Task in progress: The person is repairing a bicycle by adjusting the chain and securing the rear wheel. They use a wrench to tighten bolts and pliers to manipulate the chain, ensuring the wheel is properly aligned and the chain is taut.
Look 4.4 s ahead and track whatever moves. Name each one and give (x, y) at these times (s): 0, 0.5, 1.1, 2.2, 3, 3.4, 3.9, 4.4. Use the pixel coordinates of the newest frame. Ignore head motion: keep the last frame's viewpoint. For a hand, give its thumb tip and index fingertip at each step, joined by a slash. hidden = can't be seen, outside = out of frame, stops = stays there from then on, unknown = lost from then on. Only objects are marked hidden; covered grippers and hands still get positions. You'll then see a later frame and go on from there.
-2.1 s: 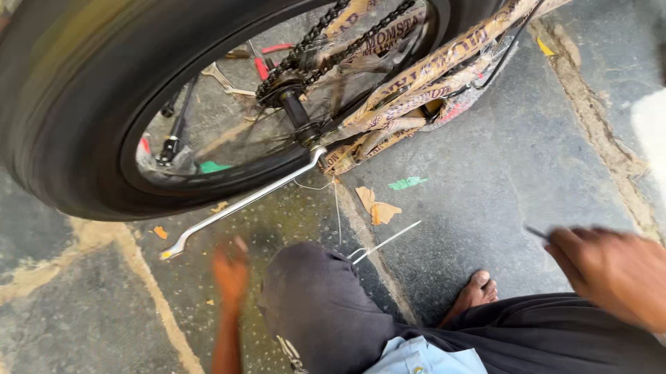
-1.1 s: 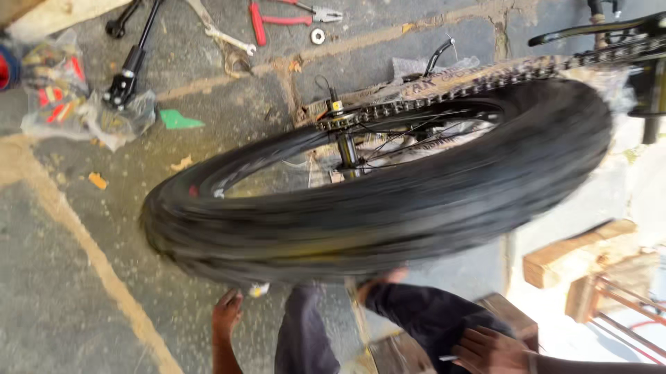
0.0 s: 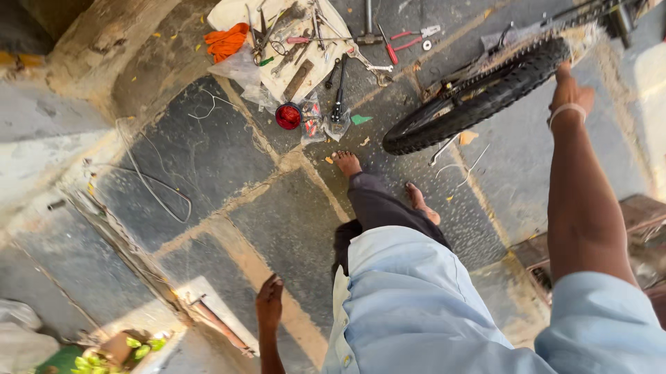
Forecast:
small dark hex key: hidden hidden hidden (365, 256) hidden hidden outside hidden
left hand: (280, 283)/(275, 274) (238, 245)/(234, 238) (210, 181)/(208, 172) (196, 209)/(196, 203) (249, 109)/(250, 104) outside outside outside
right hand: (564, 65)/(567, 85) (323, 190)/(323, 179) (373, 256)/(374, 256) (360, 256)/(361, 258) (385, 178)/(379, 188) (423, 134)/(406, 145) outside outside

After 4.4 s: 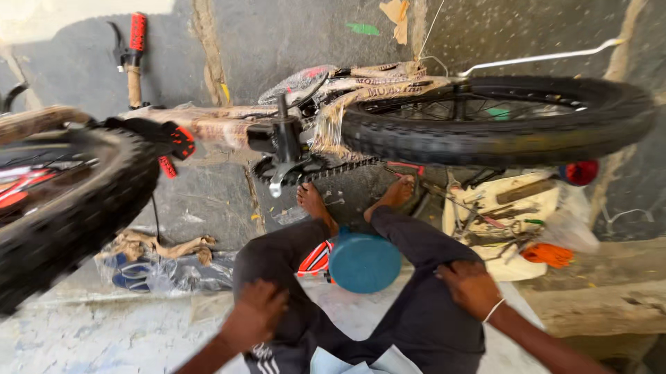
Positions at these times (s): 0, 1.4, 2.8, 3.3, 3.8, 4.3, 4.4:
strip of clear plastic wrap: (329, 127) hidden (394, 153) (421, 176) (401, 161) (391, 206) (393, 216)
left hand: (282, 322)/(282, 300) (357, 150)/(349, 144) (377, 151)/(376, 148) (419, 178)/(412, 173) (394, 166)/(389, 170) (386, 211)/(383, 213) (391, 221)/(384, 223)
right hand: (446, 292)/(439, 282) (378, 240)/(383, 237) (383, 194)/(386, 191) (378, 191)/(381, 188) (382, 183)/(386, 181) stops

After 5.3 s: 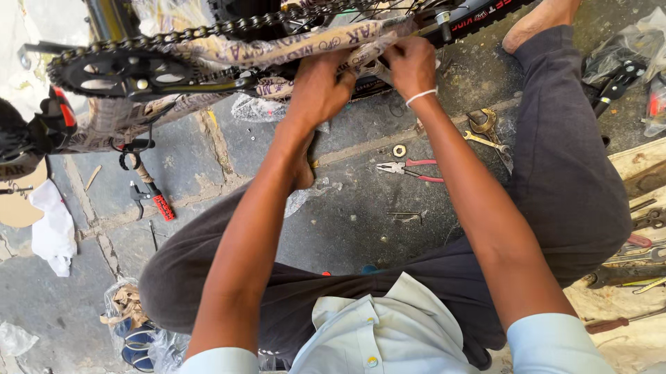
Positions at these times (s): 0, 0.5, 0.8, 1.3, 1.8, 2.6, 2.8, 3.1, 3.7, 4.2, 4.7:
strip of clear plastic wrap: (369, 52) (366, 55) (373, 49) (379, 66) (368, 65) (364, 55) (362, 51) (367, 51) (366, 49) (368, 47) (332, 93)
left hand: (348, 76)/(349, 47) (357, 81)/(356, 59) (359, 74)/(344, 54) (349, 70)/(346, 49) (349, 82)/(346, 50) (355, 80)/(349, 56) (344, 86)/(338, 70) (347, 85)/(342, 61) (358, 79)/(348, 63) (347, 70)/(338, 46) (337, 121)/(328, 116)
right hand: (385, 45)/(386, 48) (383, 45)/(396, 48) (388, 48)/(396, 52) (394, 89)/(406, 72) (393, 74)/(375, 56) (376, 51)/(377, 55) (370, 47)/(372, 49) (380, 50)/(377, 51) (387, 47)/(391, 50) (389, 103)/(396, 96) (365, 107)/(361, 106)

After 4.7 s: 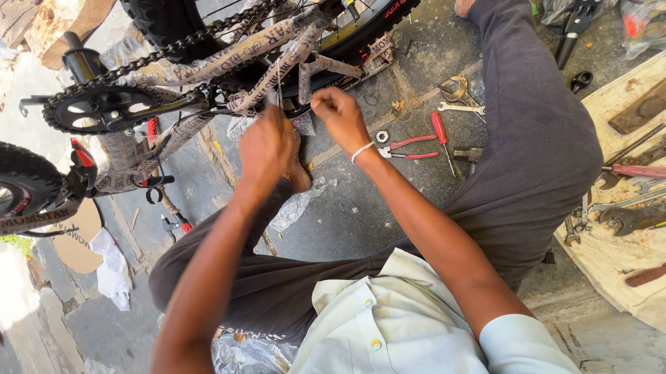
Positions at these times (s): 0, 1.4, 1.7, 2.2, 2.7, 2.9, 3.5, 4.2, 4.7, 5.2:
strip of clear plastic wrap: (277, 91) (290, 74) (287, 61) (296, 100) (286, 63) (300, 81) (299, 68) (314, 91) (300, 100) (303, 108)
left hand: (287, 115)/(280, 113) (289, 83)/(286, 60) (275, 86)/(267, 66) (295, 119)/(295, 116) (299, 91)/(297, 79) (287, 88)/(298, 79) (266, 67)/(260, 63) (287, 76)/(293, 79) (311, 120)/(319, 122) (284, 76)/(291, 84)
right hand: (312, 98)/(311, 98) (295, 91)/(292, 98) (304, 139)/(307, 142) (289, 64)/(280, 69) (286, 76)/(280, 75) (296, 100)/(295, 99) (308, 83)/(312, 86) (334, 99)/(331, 102) (339, 126)/(338, 128) (296, 98)/(295, 101)

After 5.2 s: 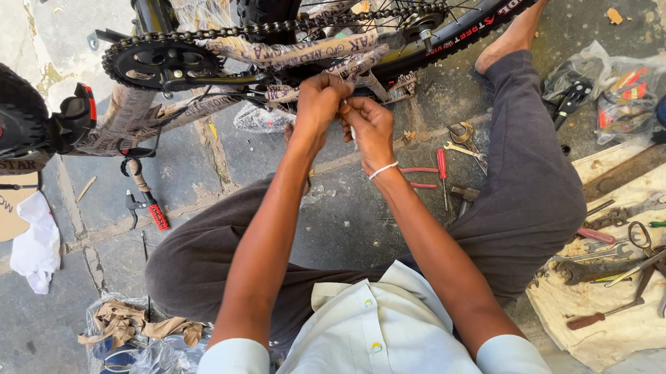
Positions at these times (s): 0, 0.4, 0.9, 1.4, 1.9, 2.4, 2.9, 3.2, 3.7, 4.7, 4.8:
strip of clear plastic wrap: (350, 119) (358, 92) (355, 80) (345, 84) (349, 102) (389, 85) (379, 95) (374, 101) (365, 109) hidden hidden
left hand: (343, 86)/(344, 94) (327, 69)/(326, 61) (339, 88)/(340, 94) (354, 93)/(360, 94) (356, 125)/(359, 125) (354, 107)/(354, 103) (365, 98)/(371, 98) (370, 98)/(376, 98) (360, 119)/(362, 123) (372, 96)/(374, 97) (370, 94)/(370, 93)
right hand: (347, 110)/(344, 111) (350, 90)/(347, 94) (372, 77)/(372, 74) (364, 135)/(362, 120) (365, 165)/(365, 154) (405, 89)/(411, 93) (384, 86)/(385, 84) (389, 85)/(387, 88) (376, 105)/(368, 110) (388, 80)/(390, 78) (388, 77)/(389, 74)

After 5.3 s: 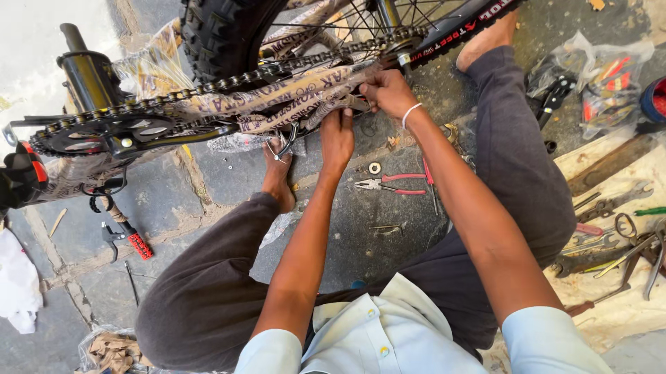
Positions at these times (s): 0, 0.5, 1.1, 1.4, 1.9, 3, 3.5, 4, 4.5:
left hand: (346, 111)/(344, 107) (342, 113)/(346, 114) (341, 114)/(340, 119) (344, 111)/(347, 107) (348, 111)/(350, 108) (342, 105)/(347, 109) (337, 103)/(340, 100) (341, 103)/(348, 101) (334, 105)/(342, 100)
right hand: (360, 90)/(363, 94) (375, 101)/(378, 99) (376, 101)/(374, 93) (371, 92)/(372, 91) (371, 91)/(376, 100) (366, 88)/(359, 86) (371, 86)/(360, 81) (365, 93)/(356, 91) (363, 89)/(350, 85)

